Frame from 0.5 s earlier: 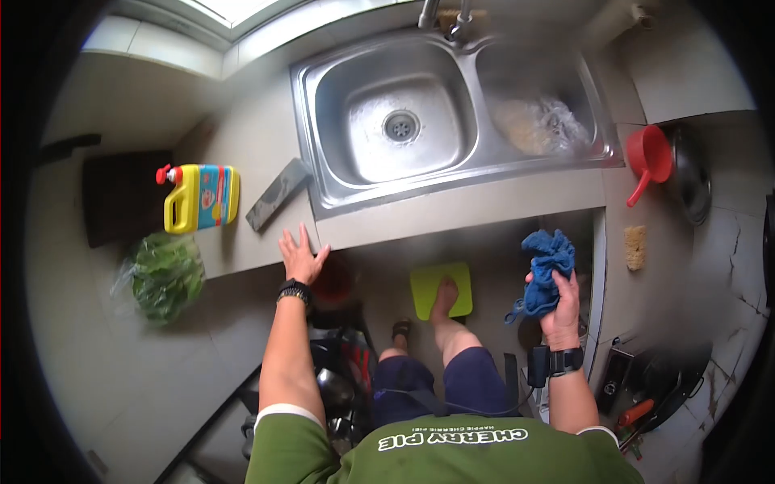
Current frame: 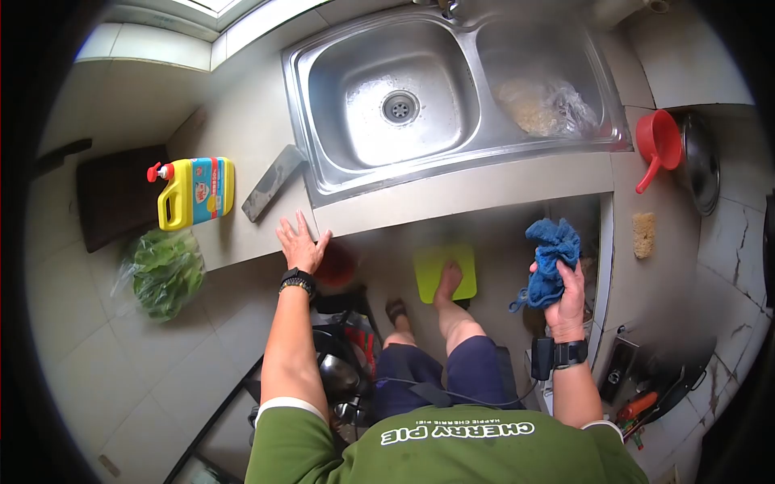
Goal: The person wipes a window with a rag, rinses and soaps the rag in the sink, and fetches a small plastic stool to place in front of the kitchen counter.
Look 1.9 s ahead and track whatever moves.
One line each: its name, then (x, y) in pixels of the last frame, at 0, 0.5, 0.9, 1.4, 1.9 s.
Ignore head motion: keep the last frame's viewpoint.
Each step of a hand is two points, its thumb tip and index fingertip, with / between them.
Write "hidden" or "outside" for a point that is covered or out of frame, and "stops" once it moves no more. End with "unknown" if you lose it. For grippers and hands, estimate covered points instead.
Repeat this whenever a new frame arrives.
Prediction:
blue rag: (549, 260) (561, 261) (561, 259) (553, 267) (547, 289)
right hand: (559, 260)/(555, 242) (580, 263)/(556, 245) (580, 264)/(554, 244) (574, 268)/(566, 249) (552, 285)/(556, 250)

